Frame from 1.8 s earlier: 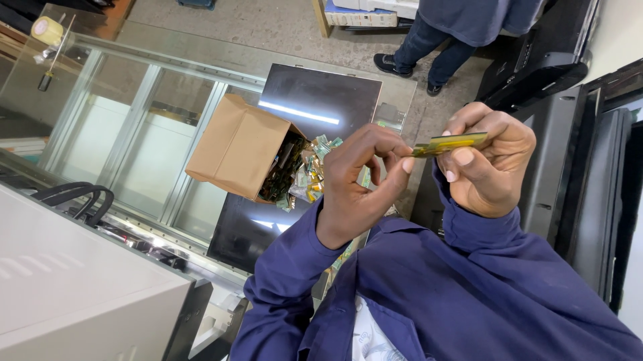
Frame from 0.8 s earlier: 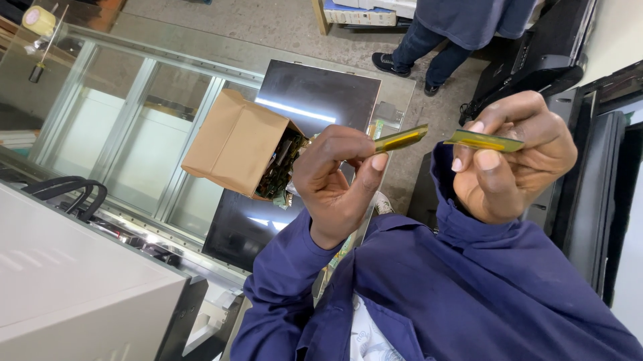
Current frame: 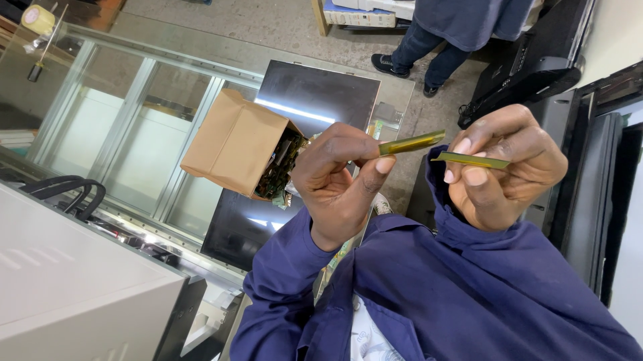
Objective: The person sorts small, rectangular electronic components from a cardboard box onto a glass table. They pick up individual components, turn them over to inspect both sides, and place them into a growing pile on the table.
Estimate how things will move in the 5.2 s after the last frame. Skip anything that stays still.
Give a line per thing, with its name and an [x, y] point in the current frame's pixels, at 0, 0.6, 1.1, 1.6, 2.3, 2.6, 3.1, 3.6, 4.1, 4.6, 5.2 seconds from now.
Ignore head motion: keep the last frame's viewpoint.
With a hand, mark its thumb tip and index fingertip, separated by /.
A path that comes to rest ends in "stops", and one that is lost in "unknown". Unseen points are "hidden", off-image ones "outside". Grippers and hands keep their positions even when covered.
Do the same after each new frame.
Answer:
yellow-green flexible film chip: [412, 143] [477, 128] [535, 106] [534, 92] [583, 144] [598, 143] [579, 127] [561, 118] [551, 112] [544, 109] [539, 110]
yellow-green flexible film chip: [473, 160] [497, 145] [561, 150] [604, 167] outside outside [642, 177] [621, 161] [608, 153] [604, 153] [600, 151]
left hand: [387, 155]/[378, 164] [441, 146]/[434, 134] [487, 125]/[487, 113] [491, 110]/[489, 98] [536, 145]/[542, 134] [552, 144]/[559, 130] [539, 132]/[539, 119] [523, 124]/[520, 115] [511, 121]/[509, 114] [508, 122]/[504, 114] [505, 121]/[497, 118]
right hand: [473, 166]/[484, 164] [497, 153]/[507, 146] [554, 160]/[569, 150] [591, 172]/[614, 166] outside outside [637, 184]/outside [622, 166]/[628, 179] [609, 159]/[611, 171] [604, 160]/[609, 171] [599, 159]/[601, 169]

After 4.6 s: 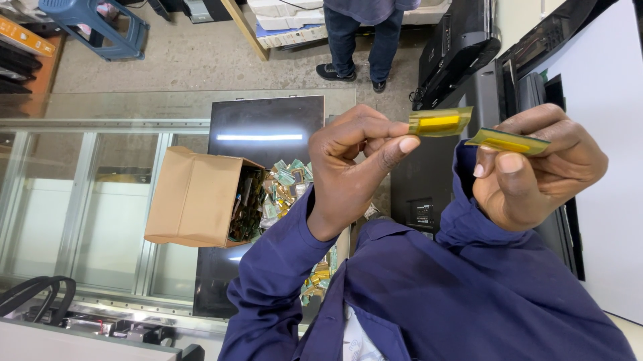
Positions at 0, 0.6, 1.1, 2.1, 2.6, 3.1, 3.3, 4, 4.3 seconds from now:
yellow-green flexible film chip: [439, 122] [436, 123] [434, 121] [427, 121] [417, 120] [408, 121] [404, 122] [311, 203] [281, 262]
yellow-green flexible film chip: [508, 142] [505, 141] [496, 139] [487, 139] [484, 137] [478, 135] [476, 136] [404, 174] [325, 224]
left hand: [413, 140]/[408, 133] [411, 139]/[405, 137] [410, 140]/[404, 136] [404, 140]/[396, 136] [396, 137]/[390, 134] [384, 137]/[379, 133] [381, 137]/[377, 132] [296, 218]/[298, 218] [269, 283]/[270, 279]
right hand: [508, 150]/[519, 155] [503, 152]/[512, 155] [495, 150]/[505, 150] [488, 147]/[495, 153] [485, 147]/[495, 150] [477, 149]/[491, 150] [475, 148]/[485, 149] [406, 185]/[409, 178] [329, 232]/[336, 223]

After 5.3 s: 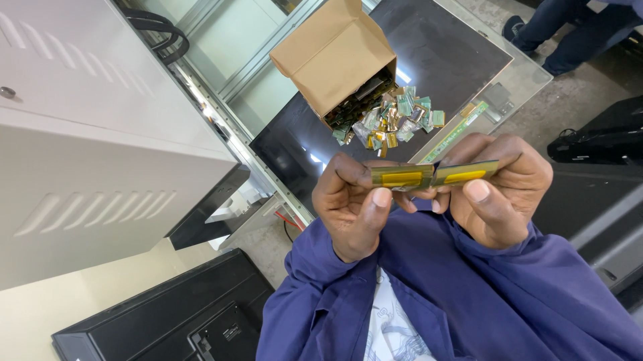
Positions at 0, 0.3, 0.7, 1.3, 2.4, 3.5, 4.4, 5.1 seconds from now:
yellow-green flexible film chip: [402, 178] [400, 177] [399, 176] [401, 176] [402, 171] [371, 160] [378, 163] [378, 163]
yellow-green flexible film chip: [465, 173] [462, 172] [459, 171] [460, 171] [427, 165] [429, 159] stops
left hand: [385, 192]/[370, 186] [381, 193]/[368, 186] [380, 193]/[367, 185] [382, 193]/[369, 185] [389, 184]/[392, 159] [375, 165]/[370, 160] [384, 168]/[368, 169] [386, 169]/[369, 168]
right hand: [472, 182]/[472, 177] [470, 183]/[470, 178] [467, 182]/[468, 178] [468, 182]/[469, 175] [428, 171]/[425, 170] [418, 162]/[422, 157] [428, 158]/[433, 157] [427, 159]/[434, 156]

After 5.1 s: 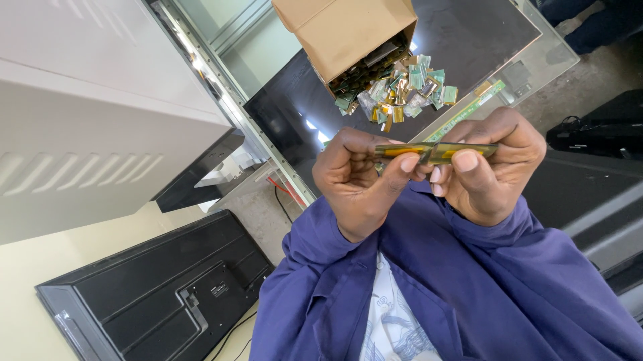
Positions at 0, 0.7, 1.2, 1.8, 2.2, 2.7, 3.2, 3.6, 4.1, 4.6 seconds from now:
left hand: [412, 160]/[390, 155] [413, 160]/[389, 156] [409, 159]/[388, 154] [409, 158]/[387, 153] [411, 157]/[390, 153] [410, 158]/[390, 155] [411, 161]/[391, 155] [410, 160]/[392, 156] [411, 161]/[391, 155] [399, 153]/[383, 151]

